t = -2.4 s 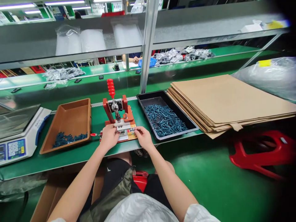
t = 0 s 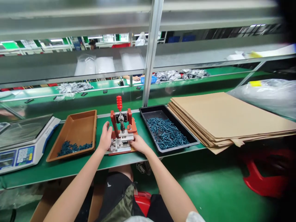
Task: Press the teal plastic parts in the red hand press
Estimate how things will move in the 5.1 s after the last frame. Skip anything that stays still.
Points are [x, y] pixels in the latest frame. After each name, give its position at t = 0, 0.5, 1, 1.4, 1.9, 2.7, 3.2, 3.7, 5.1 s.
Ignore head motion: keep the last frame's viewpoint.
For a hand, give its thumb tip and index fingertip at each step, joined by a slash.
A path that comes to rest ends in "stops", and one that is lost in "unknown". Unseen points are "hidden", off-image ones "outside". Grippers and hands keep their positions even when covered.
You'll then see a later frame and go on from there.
teal plastic pin: hidden hidden hidden hidden hidden hidden hidden [149, 132] [133, 141]
flat teal plastic part: hidden hidden hidden hidden hidden hidden hidden [82, 144] [122, 142]

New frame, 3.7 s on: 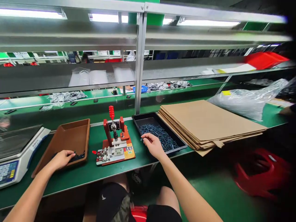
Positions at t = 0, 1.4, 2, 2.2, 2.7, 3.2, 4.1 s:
teal plastic pin: [142, 139] [127, 149] hidden hidden hidden hidden hidden
flat teal plastic part: [74, 155] [117, 151] [116, 152] [116, 153] [116, 153] [112, 156] [115, 152]
left hand: [77, 150]/[77, 152] [118, 151]/[119, 148] [118, 153]/[118, 149] [118, 154]/[117, 151] [118, 154]/[116, 152] [114, 155]/[117, 145] [117, 155]/[118, 149]
right hand: [144, 139]/[141, 138] [129, 149]/[127, 148] [121, 149]/[116, 145] stops

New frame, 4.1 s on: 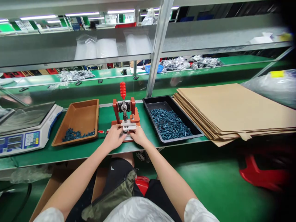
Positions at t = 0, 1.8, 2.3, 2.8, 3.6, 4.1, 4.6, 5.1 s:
red ribbed press lever: [123, 91] [123, 104] [122, 91] stops
teal plastic pin: hidden hidden hidden hidden hidden hidden [157, 123] [136, 133]
flat teal plastic part: hidden hidden hidden hidden hidden hidden [71, 126] [113, 131]
left hand: [125, 136]/[126, 131] [127, 98]/[132, 92] unknown

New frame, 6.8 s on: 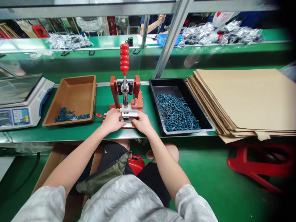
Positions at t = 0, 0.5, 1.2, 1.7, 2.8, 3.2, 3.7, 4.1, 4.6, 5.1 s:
red ribbed press lever: [124, 59] [124, 59] [124, 59] [124, 59] [124, 59] [125, 76] [125, 51] [124, 63] stops
small red-tipped clamp handle: [99, 115] [99, 115] [99, 115] [99, 115] hidden hidden hidden [109, 113] [99, 116] [98, 117]
flat teal plastic part: [123, 120] [124, 121] [118, 119] [123, 120] hidden hidden hidden hidden hidden [108, 156]
left hand: [126, 122]/[125, 117] [125, 121]/[125, 119] [115, 121]/[118, 114] [125, 121]/[125, 119] [109, 81]/[111, 76] [133, 68]/[143, 63] [132, 45]/[137, 42] [114, 112]/[114, 105] [101, 110]/[109, 108] [103, 150]/[111, 148]
right hand: [131, 118]/[129, 116] [129, 118]/[125, 116] [130, 118]/[124, 115] [130, 118]/[124, 113] [131, 116]/[127, 112] [132, 118]/[127, 113] [132, 116]/[127, 111] [131, 119]/[124, 111] [131, 117]/[126, 112] [111, 154]/[104, 153]

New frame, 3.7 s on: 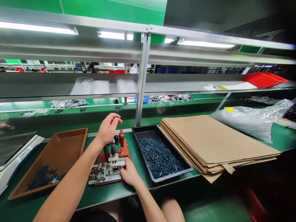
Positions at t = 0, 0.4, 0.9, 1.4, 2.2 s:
small red-tipped clamp handle: hidden [98, 166] [86, 171] stops
left hand: [116, 120]/[119, 117] [103, 164]/[103, 156] [90, 163]/[97, 160] outside [75, 170]/[76, 168]
right hand: [121, 167]/[115, 162] [119, 170]/[112, 162] [119, 168]/[115, 162] outside [151, 155]/[149, 157]

